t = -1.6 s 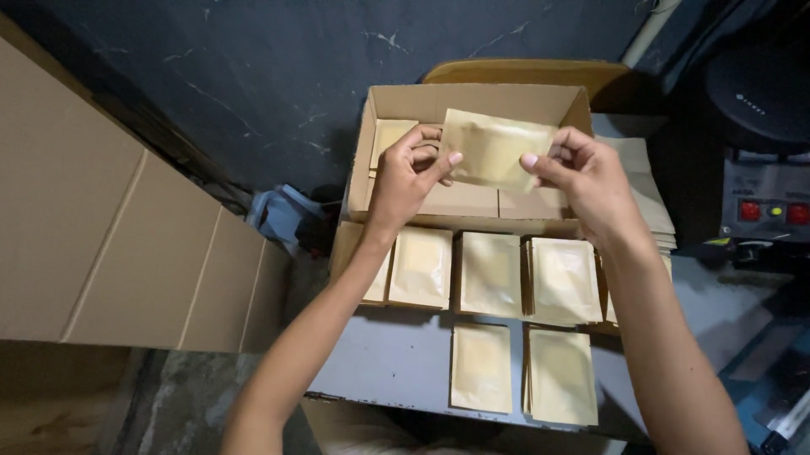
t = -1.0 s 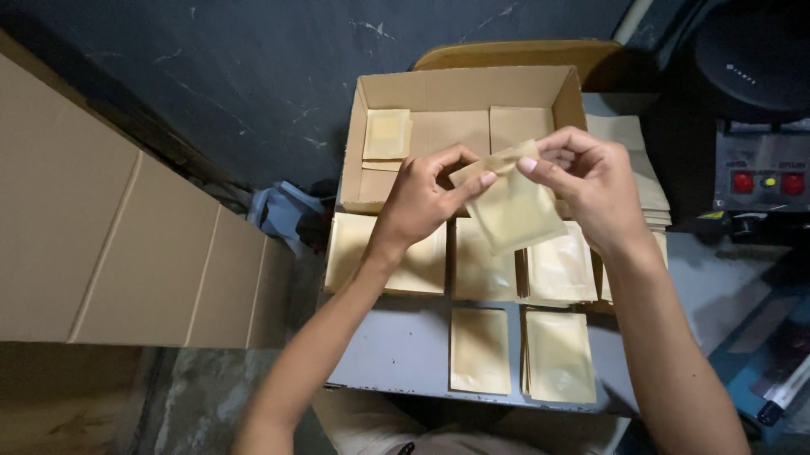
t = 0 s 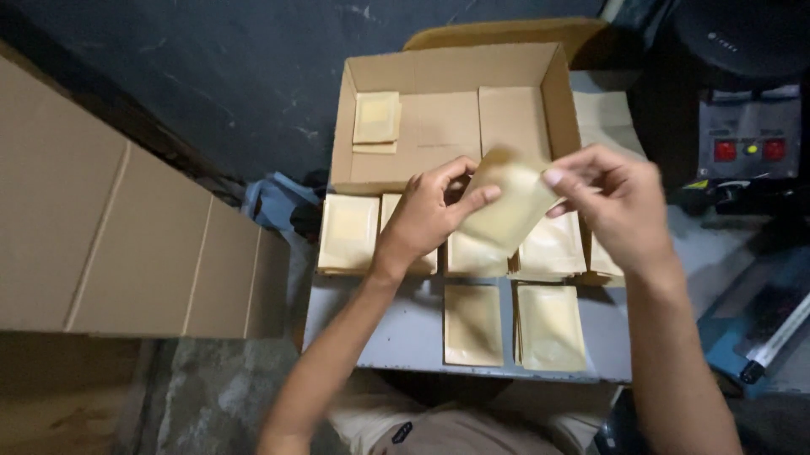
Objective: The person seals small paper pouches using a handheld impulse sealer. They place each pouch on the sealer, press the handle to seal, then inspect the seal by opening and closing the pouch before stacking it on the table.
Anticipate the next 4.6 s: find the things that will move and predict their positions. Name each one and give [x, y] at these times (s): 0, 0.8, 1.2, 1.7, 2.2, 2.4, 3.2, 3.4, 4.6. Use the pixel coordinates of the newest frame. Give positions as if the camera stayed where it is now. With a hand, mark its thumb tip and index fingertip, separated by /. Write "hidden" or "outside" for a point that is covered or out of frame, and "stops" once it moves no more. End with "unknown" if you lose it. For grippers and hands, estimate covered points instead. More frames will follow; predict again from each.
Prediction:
tan paper pouch: [509, 200] [555, 235] [584, 227] [644, 245] [701, 261] [738, 285] [774, 289] [774, 285] [773, 280]
blue impulse sealer with black press handle: [762, 316] [762, 316] [762, 316] [762, 316] [762, 316] [762, 316] outside outside outside
left hand: [499, 191]/[488, 188] [539, 233]/[514, 202] [555, 221]/[548, 213] [615, 238]/[602, 218] [679, 248]/[661, 220] [716, 268]/[706, 246] [757, 280]/[748, 258] [758, 278]/[747, 254] [756, 271]/[744, 250]
right hand: [547, 179]/[548, 175] [606, 211]/[612, 252] [599, 253]/[629, 285] [659, 303]/[642, 318] outside outside outside outside outside

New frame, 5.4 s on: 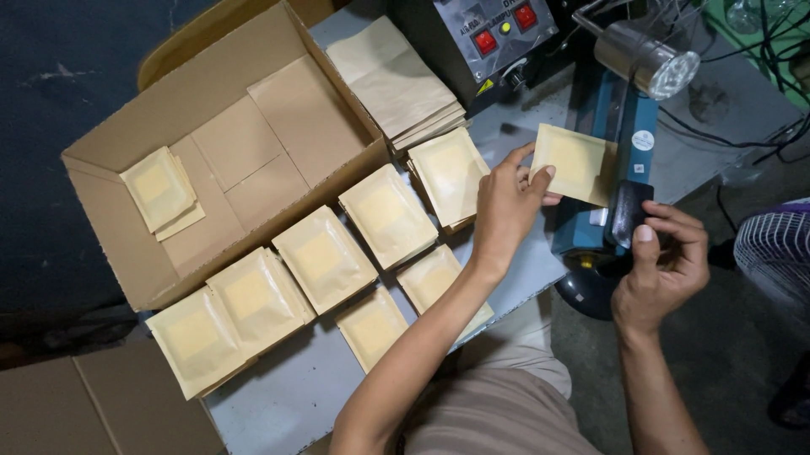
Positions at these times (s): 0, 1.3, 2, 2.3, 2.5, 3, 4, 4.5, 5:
tan paper pouch: [573, 166] [575, 165] [575, 166] [576, 165] [576, 165] [578, 164] [574, 165] [581, 165] [584, 201]
left hand: [552, 168]/[539, 142] [556, 172]/[542, 140] [557, 179]/[536, 134] [564, 204]/[539, 135] [564, 206]/[545, 137] [563, 207]/[553, 140] [550, 203]/[552, 150] [541, 190]/[562, 146] [536, 207]/[557, 197]
right hand: [645, 226]/[653, 224] [642, 230]/[652, 227] [645, 230]/[651, 226] [645, 232]/[652, 226] [645, 230]/[650, 226] [645, 230]/[652, 226] [642, 230]/[648, 228] [648, 230]/[655, 226] [674, 217]/[680, 215]

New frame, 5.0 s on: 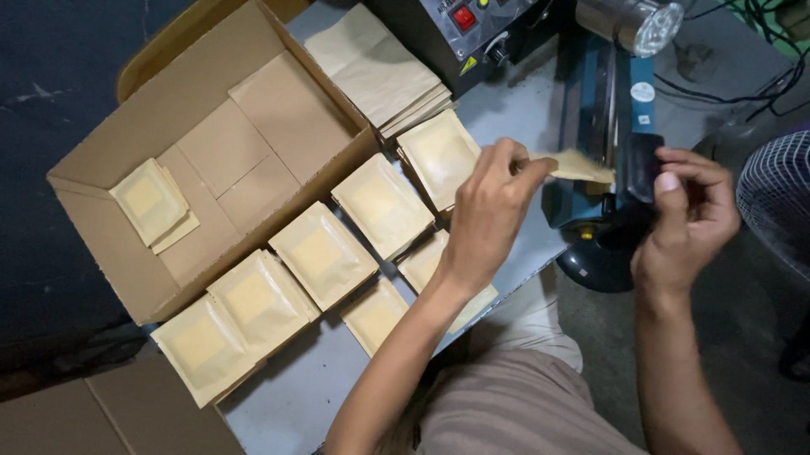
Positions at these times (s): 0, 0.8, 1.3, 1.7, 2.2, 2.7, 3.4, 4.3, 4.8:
tan paper pouch: [576, 167] [581, 157] [575, 132] stops
blue impulse sealer with black press handle: [623, 131] [638, 120] [626, 124] stops
left hand: [528, 178]/[548, 165] [555, 130]/[537, 122] [553, 112]/[534, 102] [559, 106]/[538, 95] [550, 122]/[532, 92] [549, 138]/[535, 98] [548, 141]/[535, 99] [540, 141]/[532, 101] [539, 141]/[532, 99]
right hand: [668, 174]/[674, 172] [696, 143]/[702, 143] [650, 178]/[660, 176] [648, 185]/[656, 184] stops

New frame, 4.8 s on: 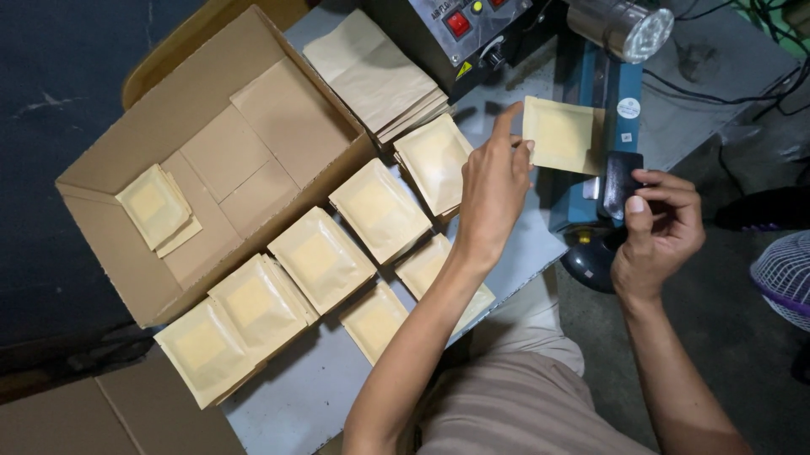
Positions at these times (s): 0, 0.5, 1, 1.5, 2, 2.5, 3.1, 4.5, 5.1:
tan paper pouch: [563, 135] [560, 136] [560, 133] [560, 133] [562, 134] [562, 134] [561, 137] [557, 152] [514, 165]
left hand: [529, 148]/[522, 106] [528, 150]/[517, 106] [522, 148]/[520, 100] [527, 146]/[516, 100] [530, 148]/[515, 99] [532, 150]/[518, 100] [536, 155]/[519, 103] [544, 160]/[516, 117] [496, 195]/[453, 155]
right hand: [637, 198]/[646, 193] [636, 196]/[644, 191] [635, 195]/[645, 194] [635, 196]/[645, 192] [635, 195]/[646, 191] [634, 198]/[644, 194] [635, 199]/[645, 195] [634, 208]/[640, 205] [682, 183]/[684, 183]

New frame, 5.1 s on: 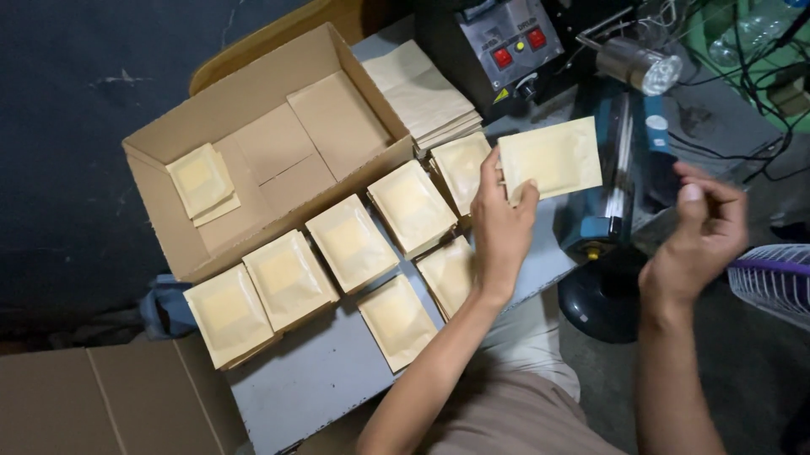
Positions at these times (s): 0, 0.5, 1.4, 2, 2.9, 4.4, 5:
tan paper pouch: [551, 159] [476, 167] [339, 175] [299, 173] [325, 162] [299, 155] [291, 135]
blue impulse sealer with black press handle: [630, 162] [580, 167] stops
left hand: [533, 182]/[497, 148] [462, 204]/[438, 187] [286, 137]/[314, 151] [256, 129]/[283, 140] [293, 128]/[309, 140] [281, 118]/[288, 122] [241, 107]/[250, 119]
right hand: [690, 185]/[692, 185] [586, 186]/[619, 161] [312, 136]/[317, 127] [301, 123]/[314, 133] [307, 131]/[320, 134] [304, 123]/[315, 127] [316, 95]/[330, 99]

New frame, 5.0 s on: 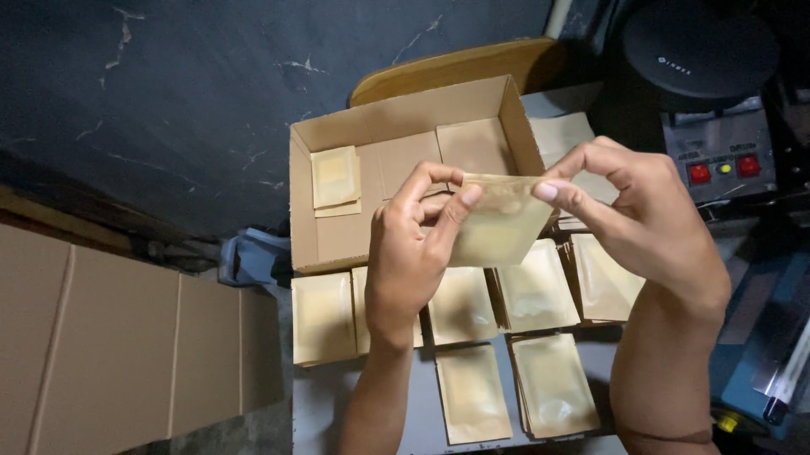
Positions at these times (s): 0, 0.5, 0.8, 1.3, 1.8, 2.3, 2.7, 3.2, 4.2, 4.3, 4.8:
tan paper pouch: [499, 220] [473, 175] [460, 172] [510, 159] [483, 140] [551, 216] [509, 197] [508, 223] [490, 166] [493, 170] [530, 209]
left hand: [476, 188]/[468, 192] [442, 172]/[445, 191] [427, 168]/[421, 205] [497, 220]/[485, 214] [491, 217]/[478, 197] [461, 201]/[459, 136] [473, 188]/[458, 153] [484, 192]/[493, 189] [497, 232]/[475, 193] [498, 235]/[477, 197] [502, 254]/[494, 222]
right hand: [538, 189]/[547, 194] [516, 199]/[521, 197] [509, 233]/[522, 237] [536, 187]/[547, 192] [529, 197]/[535, 210] [567, 218]/[561, 183] [576, 147]/[559, 169] [533, 177]/[551, 110] [523, 208]/[527, 127] [525, 200]/[529, 133] [593, 151]/[582, 178]

